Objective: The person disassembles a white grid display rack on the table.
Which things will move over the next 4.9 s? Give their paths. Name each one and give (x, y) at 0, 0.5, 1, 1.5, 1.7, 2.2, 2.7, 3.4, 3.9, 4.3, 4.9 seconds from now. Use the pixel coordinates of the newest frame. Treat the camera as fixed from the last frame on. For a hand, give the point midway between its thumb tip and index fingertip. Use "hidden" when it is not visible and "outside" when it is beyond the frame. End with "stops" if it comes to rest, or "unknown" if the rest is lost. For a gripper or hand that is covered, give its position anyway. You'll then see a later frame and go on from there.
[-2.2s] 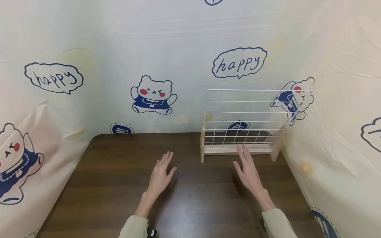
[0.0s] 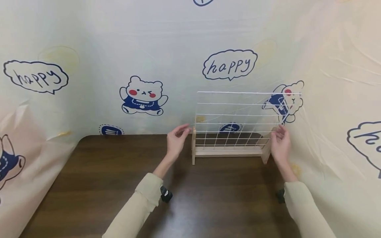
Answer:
left hand: (184, 128) (187, 119) (191, 117) (192, 117) (192, 117) (193, 115) (193, 115) (193, 115) (193, 113) (193, 112) (193, 110)
right hand: (272, 129) (277, 125) (276, 120) (277, 116) (277, 116) (277, 115) (278, 115) (278, 114) (279, 112) (280, 110) (282, 108)

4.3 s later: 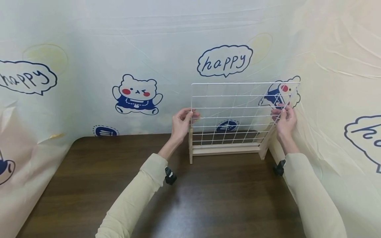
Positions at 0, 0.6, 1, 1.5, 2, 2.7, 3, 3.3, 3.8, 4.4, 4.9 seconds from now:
white wire grid panel: (235, 116) (235, 114) (236, 112) (236, 109) (237, 106) (238, 101) (239, 101) (239, 99) (240, 97) (240, 94) (241, 91)
left hand: (188, 111) (188, 108) (188, 106) (188, 102) (188, 98) (188, 92) (188, 91) (188, 90) (188, 87) (187, 84) (188, 80)
right hand: (276, 106) (279, 104) (280, 103) (281, 99) (284, 94) (286, 89) (287, 88) (288, 87) (289, 83) (291, 81) (293, 78)

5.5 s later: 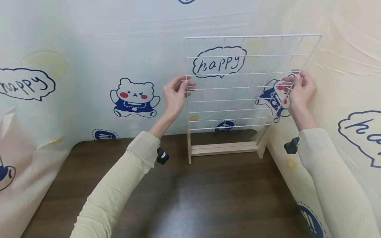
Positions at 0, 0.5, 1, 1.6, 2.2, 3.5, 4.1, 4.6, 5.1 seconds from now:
white wire grid panel: (239, 87) (239, 84) (239, 83) (230, 86) (225, 92) (214, 106) (209, 111) (205, 117) (198, 121)
left hand: (183, 78) (182, 75) (181, 72) (173, 72) (165, 77) (155, 92) (151, 98) (148, 103) (143, 107)
right hand: (290, 72) (292, 69) (292, 68) (283, 73) (275, 79) (258, 99) (252, 102) (248, 107) (240, 110)

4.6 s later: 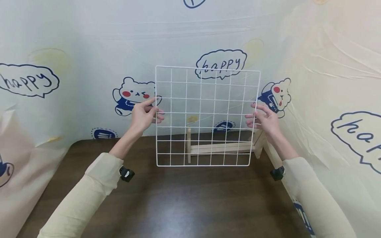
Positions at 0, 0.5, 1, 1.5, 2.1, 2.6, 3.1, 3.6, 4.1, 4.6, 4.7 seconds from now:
white wire grid panel: (207, 117) (200, 120) (196, 125) (189, 128) (184, 129) (180, 131) (174, 134) (169, 136) (164, 138) (158, 141) (158, 141)
left hand: (151, 102) (147, 106) (143, 110) (136, 112) (131, 113) (127, 115) (120, 117) (114, 120) (108, 122) (102, 124) (101, 124)
right hand: (247, 108) (240, 111) (235, 114) (229, 116) (224, 117) (219, 117) (213, 121) (209, 120) (204, 121) (199, 124) (197, 124)

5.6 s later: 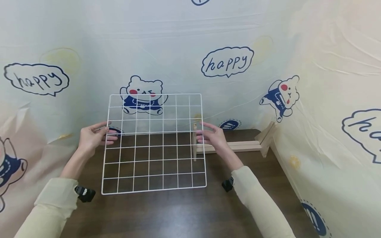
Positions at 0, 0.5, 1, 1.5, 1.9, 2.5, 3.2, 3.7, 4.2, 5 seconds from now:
white wire grid panel: (155, 141) (151, 144) (144, 149) (142, 155) (143, 159) (144, 163) (144, 169) (144, 172) stops
left hand: (101, 124) (96, 129) (90, 134) (91, 141) (94, 145) (95, 149) (98, 156) (99, 160) stops
right hand: (195, 127) (190, 130) (183, 134) (180, 139) (180, 143) (178, 149) (178, 155) (178, 158) (178, 160) (177, 161)

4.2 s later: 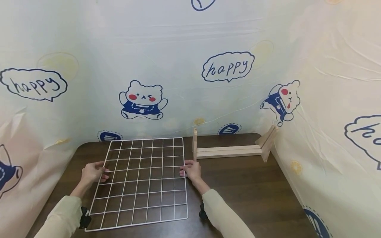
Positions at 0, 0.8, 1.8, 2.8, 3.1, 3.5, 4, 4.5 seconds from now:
left hand: (96, 166) (97, 167) (98, 171) stops

